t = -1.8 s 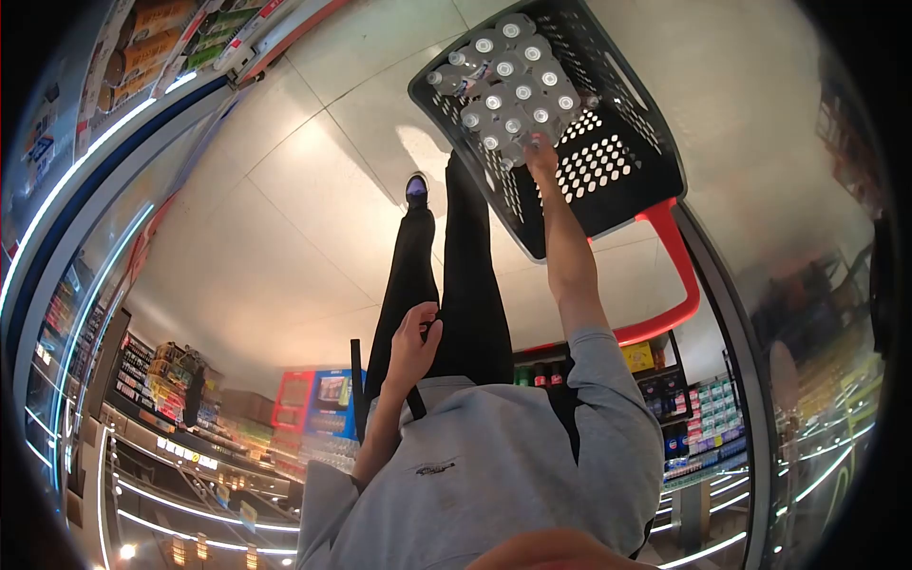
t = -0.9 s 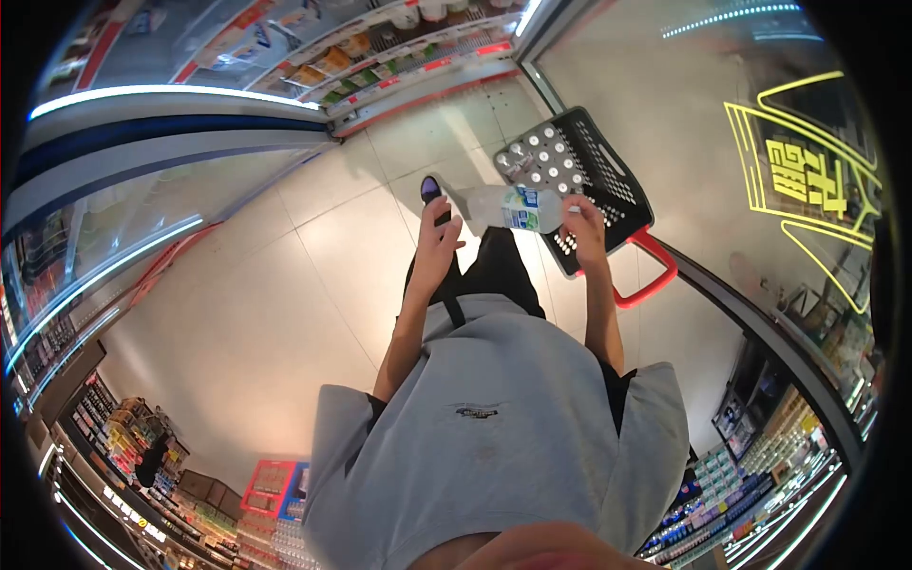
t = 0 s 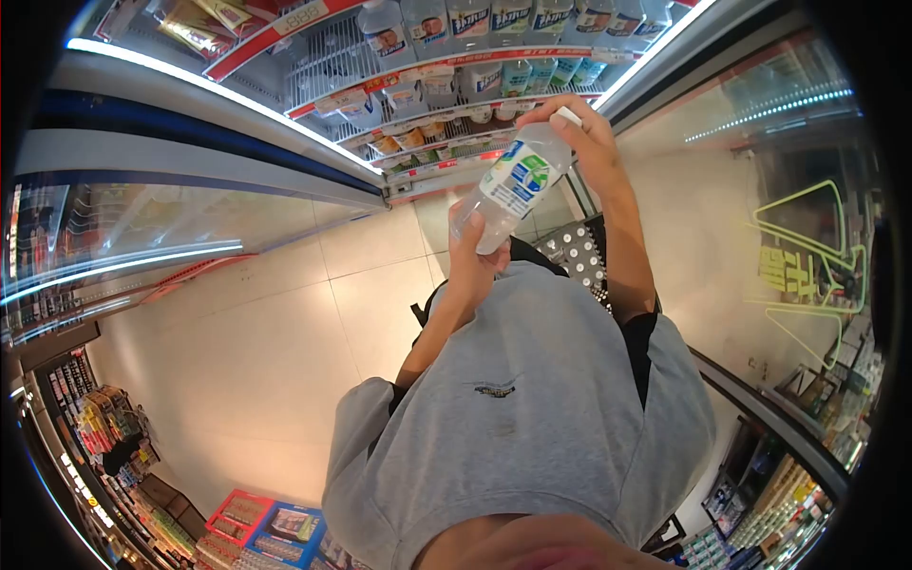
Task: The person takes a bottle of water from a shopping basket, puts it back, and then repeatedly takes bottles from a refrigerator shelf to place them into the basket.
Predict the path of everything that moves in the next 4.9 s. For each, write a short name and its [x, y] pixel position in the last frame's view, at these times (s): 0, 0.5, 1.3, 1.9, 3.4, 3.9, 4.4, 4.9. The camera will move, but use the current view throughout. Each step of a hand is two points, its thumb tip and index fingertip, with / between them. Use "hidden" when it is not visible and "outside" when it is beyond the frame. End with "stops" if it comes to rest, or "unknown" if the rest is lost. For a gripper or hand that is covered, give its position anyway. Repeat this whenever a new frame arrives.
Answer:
clear bottle with green and blue label: [519, 178] [565, 109] [515, 84] [565, 36] outside hidden hidden hidden
left hand: [480, 219]/[481, 201] [553, 168]/[515, 145] [512, 130]/[493, 92] [547, 75]/[524, 33] [529, 27]/outside [501, 135]/[498, 120] [426, 305]/[421, 300] [493, 342]/[490, 338]
right hand: [553, 120]/[538, 116] [590, 62]/[569, 55] [527, 50]/[523, 46] [546, 42]/[604, 33] [537, 4]/outside [555, 151]/[573, 138] [573, 327]/[577, 325] [562, 293]/[572, 290]

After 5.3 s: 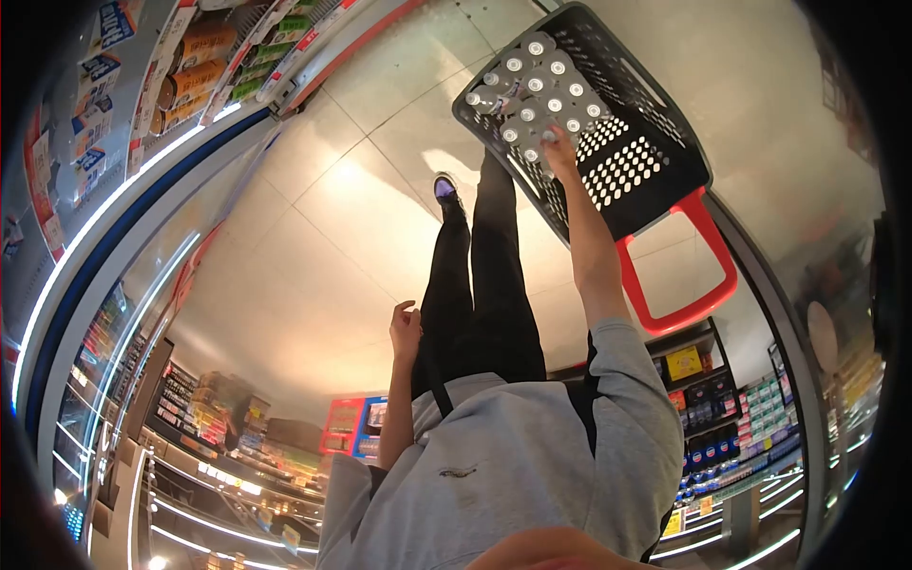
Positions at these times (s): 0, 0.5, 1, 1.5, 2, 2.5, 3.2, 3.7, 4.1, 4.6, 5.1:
clear bottle with light blue portrait label: [549, 141] [575, 186] [310, 434] [89, 410] hidden hidden hidden hidden hidden hidden hidden
left hand: [417, 311]/[414, 305] [412, 303]/[407, 288] [201, 414]/[249, 374] [133, 444]/[92, 410] [80, 450]/[66, 373] unknown
right hand: [539, 140]/[549, 129] [590, 216]/[593, 205] [427, 552]/[428, 550] unknown

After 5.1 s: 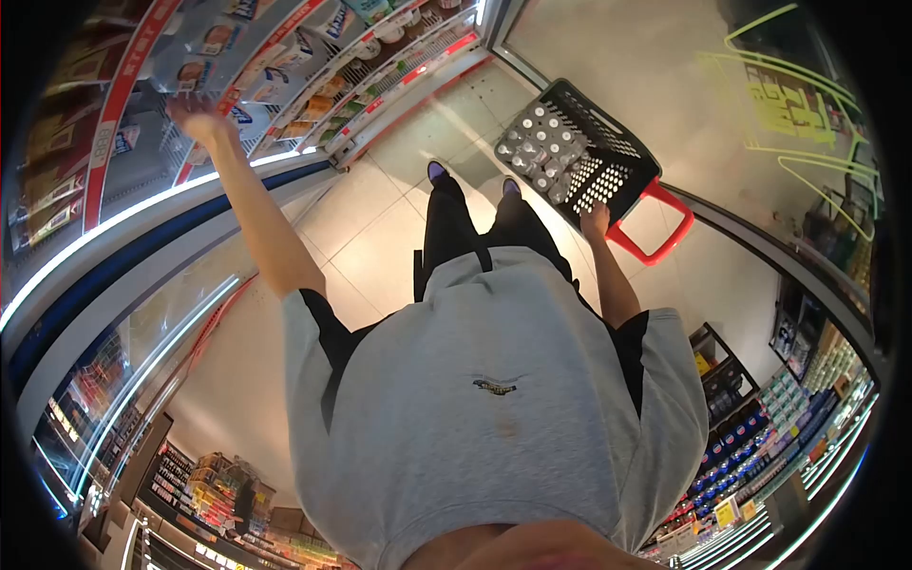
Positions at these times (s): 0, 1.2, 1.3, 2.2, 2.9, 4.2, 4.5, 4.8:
clear bottle with blue and pink label: hidden [571, 155] [572, 161] [421, 169] [345, 116] [309, 81] [309, 81] [302, 75]
left hand: [173, 108]/[173, 97] [511, 260]/[507, 255] [513, 251]/[509, 245] [411, 253]/[357, 221] [336, 194]/[271, 204] [318, 146]/[269, 154] [322, 132]/[258, 135] [314, 118]/[243, 138]
right hand: [583, 208]/[592, 201] [571, 157]/[575, 147] [585, 161]/[588, 151] [396, 111]/[401, 104] [253, 78]/[268, 74] [243, 62]/[246, 44] [241, 69]/[233, 36] [227, 89]/[242, 37]

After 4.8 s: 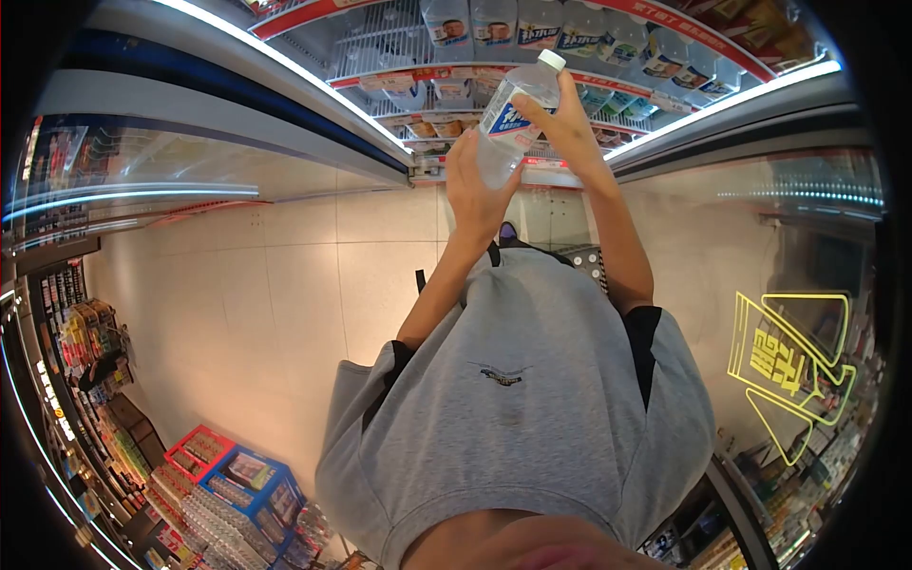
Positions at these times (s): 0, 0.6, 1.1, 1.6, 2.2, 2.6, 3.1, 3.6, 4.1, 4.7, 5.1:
clear bottle with blue and pink label: [516, 121] [500, 104] [500, 113] [509, 126] [502, 51] [498, 26] [490, 21] [492, 25] [492, 25] hidden hidden
left hand: [520, 168]/[475, 131] [511, 147]/[463, 120] [472, 156]/[499, 135] [460, 139]/[512, 143] [495, 80]/[482, 79] [494, 58]/[479, 60] [489, 75]/[481, 78] [488, 136]/[491, 143] [415, 277]/[419, 285] [496, 345]/[497, 345] [500, 370]/[499, 369]
right hand: [517, 99]/[536, 68] [503, 57]/[508, 53] [516, 46]/[506, 54] [522, 49]/[515, 57] [497, 56]/[504, 33] [491, 30]/[499, 9] [487, 8]/outside [540, 150]/[541, 135] [572, 350]/[566, 357] [566, 338]/[566, 334] [551, 321]/[556, 317]

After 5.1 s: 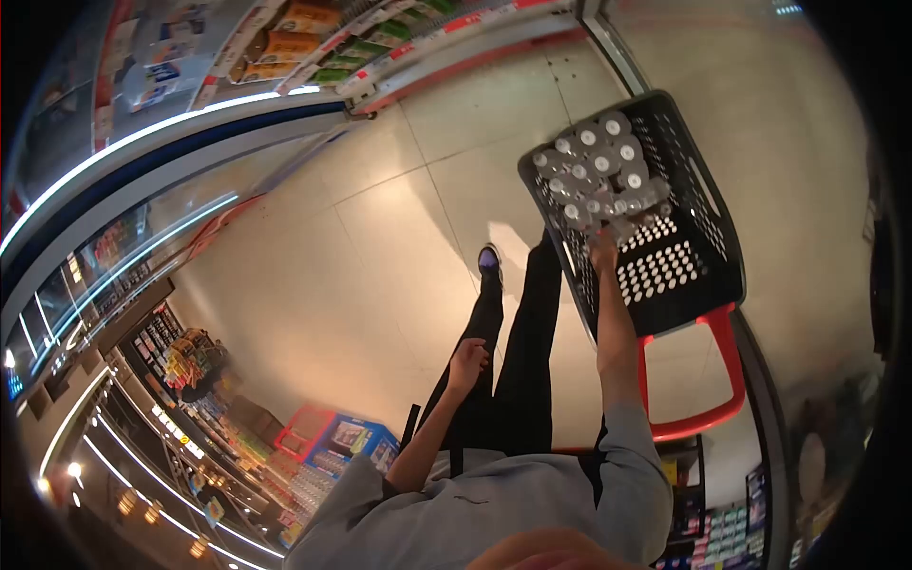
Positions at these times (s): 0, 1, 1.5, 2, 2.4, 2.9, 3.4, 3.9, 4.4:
clear bottle with light blue portrait label: [618, 209] [618, 209] [618, 209] [617, 210] [618, 217] [619, 225] [606, 229] [587, 218] [587, 218]
clear bottle with white cap: [574, 215] [574, 215] [574, 215] [574, 214] [589, 217] [603, 247] stops
left hand: [481, 348]/[484, 343] [498, 365]/[501, 360] [497, 364]/[501, 359] [499, 362]/[503, 357] [489, 357]/[493, 352] stops
right hand: [589, 238]/[596, 231] [586, 242]/[618, 235] [601, 225]/[609, 210] [572, 223]/[579, 204] [584, 218]/[594, 207] [641, 224]/[642, 227] [589, 238]/[600, 242] [598, 173]/[598, 154] [617, 191]/[624, 181]

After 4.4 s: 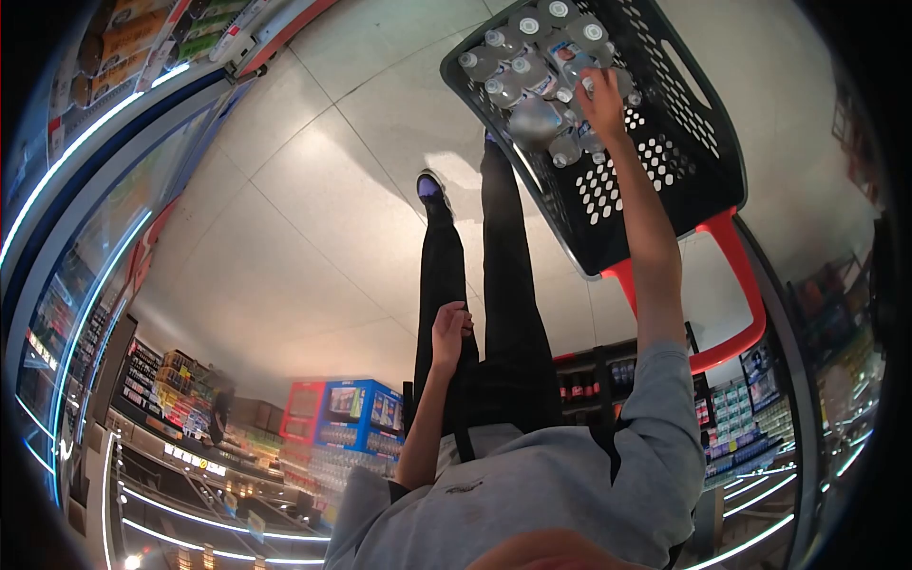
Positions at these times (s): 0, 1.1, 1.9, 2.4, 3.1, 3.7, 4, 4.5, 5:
clear bottle with light blue portrait label: [574, 63] [575, 86] hidden hidden hidden hidden hidden hidden hidden
clear bottle with white cap: [590, 34] [607, 63] [587, 53] hidden hidden hidden hidden hidden hidden
clear bottle with dark blue portrait label: [557, 11] [557, 11] [557, 11] [561, 23] [559, 38] outside outside hidden hidden
left hand: [460, 312]/[463, 304] [467, 313]/[470, 305] [465, 311]/[467, 304] [472, 309]/[475, 303] [467, 317]/[470, 309] outside outside unknown
right hand: [576, 84]/[584, 71] [606, 75]/[617, 68] [575, 52]/[584, 36] [557, 40]/[555, 15] [559, 48]/[575, 30] unknown

